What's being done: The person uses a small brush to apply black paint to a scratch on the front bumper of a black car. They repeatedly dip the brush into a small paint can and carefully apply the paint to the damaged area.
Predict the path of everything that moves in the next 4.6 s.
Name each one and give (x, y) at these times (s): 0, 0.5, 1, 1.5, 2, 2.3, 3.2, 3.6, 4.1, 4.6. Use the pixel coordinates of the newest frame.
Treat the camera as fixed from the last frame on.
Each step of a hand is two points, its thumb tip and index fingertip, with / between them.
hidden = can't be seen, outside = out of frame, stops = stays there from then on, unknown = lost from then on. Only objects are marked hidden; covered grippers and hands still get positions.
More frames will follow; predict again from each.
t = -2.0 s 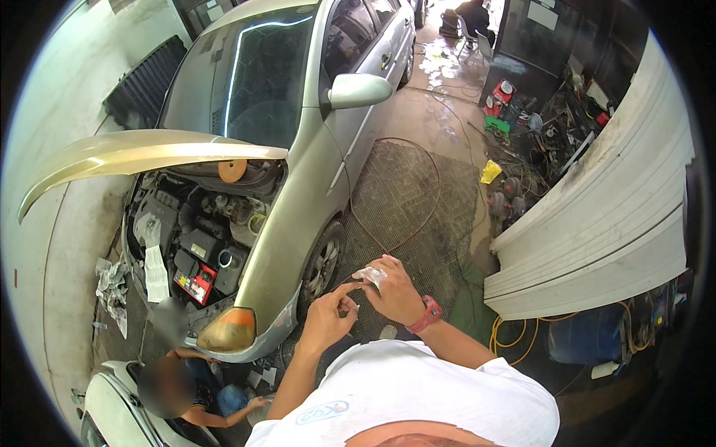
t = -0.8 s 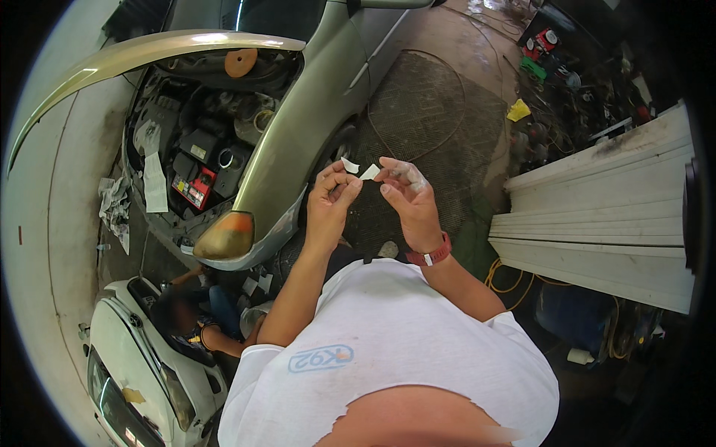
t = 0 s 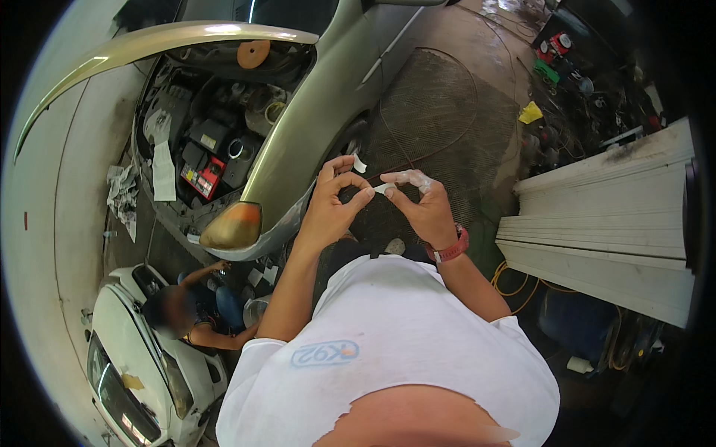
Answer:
small flat scrap of masking tape: (359, 164) (348, 162) (367, 162) (340, 154) (377, 163) (379, 162) (375, 160) (385, 164) (386, 165) (368, 157)
left hand: (371, 195)/(367, 189) (366, 189)/(359, 178) (376, 187)/(374, 179) (349, 176)/(346, 165) (377, 198)/(376, 187) (376, 196)/(374, 187) (368, 186)/(369, 183) (377, 197)/(378, 188) (382, 200)/(381, 193) (366, 185)/(365, 186)
right hand: (386, 194)/(383, 180) (386, 192)/(385, 186) (380, 189)/(376, 187) (385, 189)/(384, 190) (377, 194)/(373, 199) (379, 191)/(372, 196) (371, 194)/(372, 186) (379, 195)/(375, 200) (385, 198)/(380, 203) (373, 196)/(369, 191)

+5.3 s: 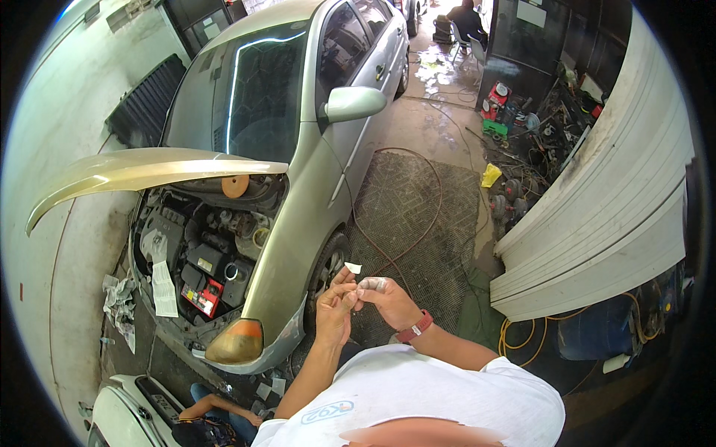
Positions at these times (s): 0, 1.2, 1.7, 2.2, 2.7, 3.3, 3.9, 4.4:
small open paint can: (232, 270) (232, 270) (232, 270) (232, 270) (232, 270) (238, 279) (246, 272) (377, 173)
thin rolled masking tape applicator: (357, 291) (351, 296) (348, 293) (367, 284) (355, 272) (315, 258) (365, 223) (461, 150)
small flat scrap of masking tape: (354, 267) (342, 268) (340, 267) (297, 270) (228, 297) (227, 287) (227, 277) (348, 181)
left hand: (354, 292)/(352, 289) (345, 288)/(339, 299) (342, 288)/(340, 295) (309, 282)/(304, 280) (255, 293)/(231, 290) (257, 284)/(235, 283) (258, 285)/(234, 280) (380, 205)/(361, 191)
right hand: (357, 291)/(353, 298) (351, 300)/(348, 296) (351, 297)/(349, 294) (369, 286)/(368, 288) (358, 273)/(358, 275) (316, 258)/(318, 260) (368, 223)/(368, 225) (464, 151)/(464, 152)

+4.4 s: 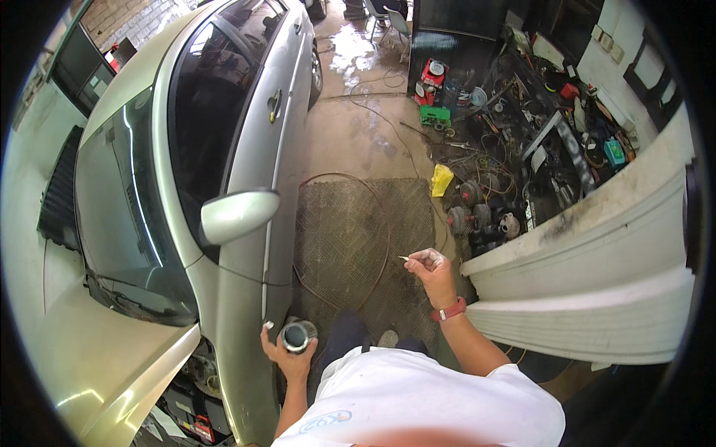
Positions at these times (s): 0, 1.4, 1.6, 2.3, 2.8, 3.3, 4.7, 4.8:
small open paint can: (296, 336) (356, 42) (348, 33) (336, 3) outside outside outside outside
thin rolled masking tape applicator: (404, 258) (424, 69) (414, 73) (379, 29) (363, 11) hidden hidden hidden
small flat scrap of masking tape: (268, 325) (339, 53) (334, 43) (327, 11) outside outside outside outside
left hand: (315, 343)/(288, 332) (364, 64)/(348, 57) (355, 53)/(343, 46) (341, 16)/(333, 13) (334, 3)/(327, 2) outside outside outside
right hand: (410, 260)/(410, 258) (424, 67)/(426, 71) (415, 71)/(417, 74) (400, 62)/(401, 64) (364, 11)/(365, 12) (374, 21)/(375, 23) outside outside

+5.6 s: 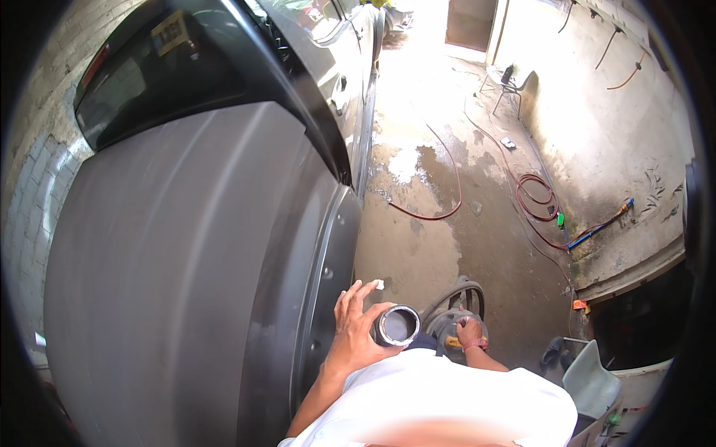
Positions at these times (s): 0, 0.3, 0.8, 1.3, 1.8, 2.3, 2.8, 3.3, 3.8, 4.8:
small open paint can: (396, 326) (408, 257) (443, 135) (457, 96) (468, 67) (461, 51) (452, 34) (448, 28) (437, 21) (431, 10)
thin rolled masking tape applicator: hidden hidden (491, 207) (504, 197) (505, 129) (501, 88) (491, 77) (482, 69) (451, 27) (434, 5)
small flat scrap of masking tape: (379, 284) (393, 222) (434, 118) (452, 85) (463, 60) (455, 46) (447, 30) (443, 25) (432, 18) (425, 7)
left hand: (403, 339)/(394, 301) (414, 274)/(406, 241) (451, 149)/(442, 129) (462, 102)/(457, 91) (472, 72)/(467, 65) (466, 56)/(460, 50) (456, 37)/(451, 33) (452, 31)/(447, 27) (441, 23)/(436, 20) (432, 12)/(429, 8)
right hand: (458, 323)/(459, 323) (469, 309)/(469, 308) (493, 208)/(494, 209) (508, 196)/(507, 198) (509, 165)/(508, 168) (503, 88)/(503, 90) (500, 97)/(500, 101) (482, 68)/(482, 69) (453, 27)/(453, 28) (435, 5)/(435, 4)

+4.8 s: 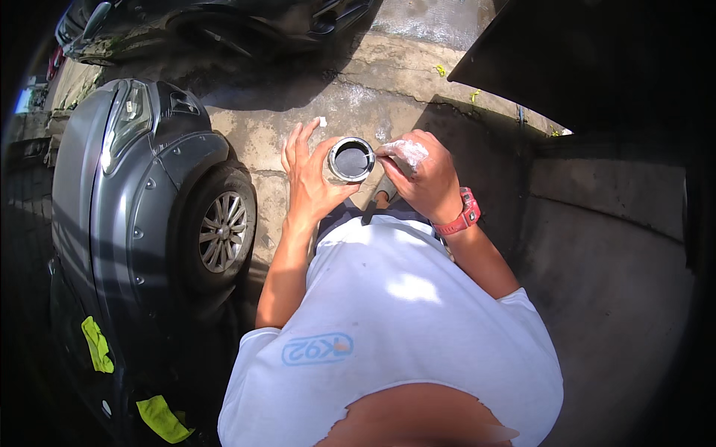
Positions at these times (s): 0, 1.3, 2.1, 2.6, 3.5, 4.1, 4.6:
small open paint can: (351, 161) (358, 12) outside outside (363, 42) (355, 50) (359, 50)
thin rolled masking tape applicator: (374, 154) (365, 3) outside outside outside outside outside
small flat scrap of masking tape: (321, 121) outside outside outside (351, 32) (344, 42) (347, 43)
left hand: (355, 182)/(342, 144) (358, 27)/outside outside outside (372, 47)/(359, 35) (367, 52)/(352, 48) (370, 53)/(355, 48)
right hand: (382, 161)/(382, 154) (374, 9)/(372, 2) outside outside outside outside outside

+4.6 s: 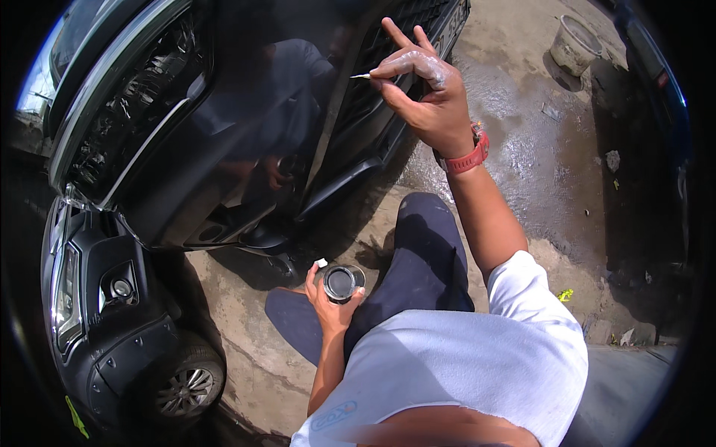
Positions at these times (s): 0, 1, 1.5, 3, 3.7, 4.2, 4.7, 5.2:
thin rolled masking tape applicator: (361, 76) (365, 107) (359, 74) (352, 40) stops
right hand: (376, 83)/(374, 79) (374, 115)/(373, 108) (369, 83)/(367, 75) (364, 46)/(361, 42) stops

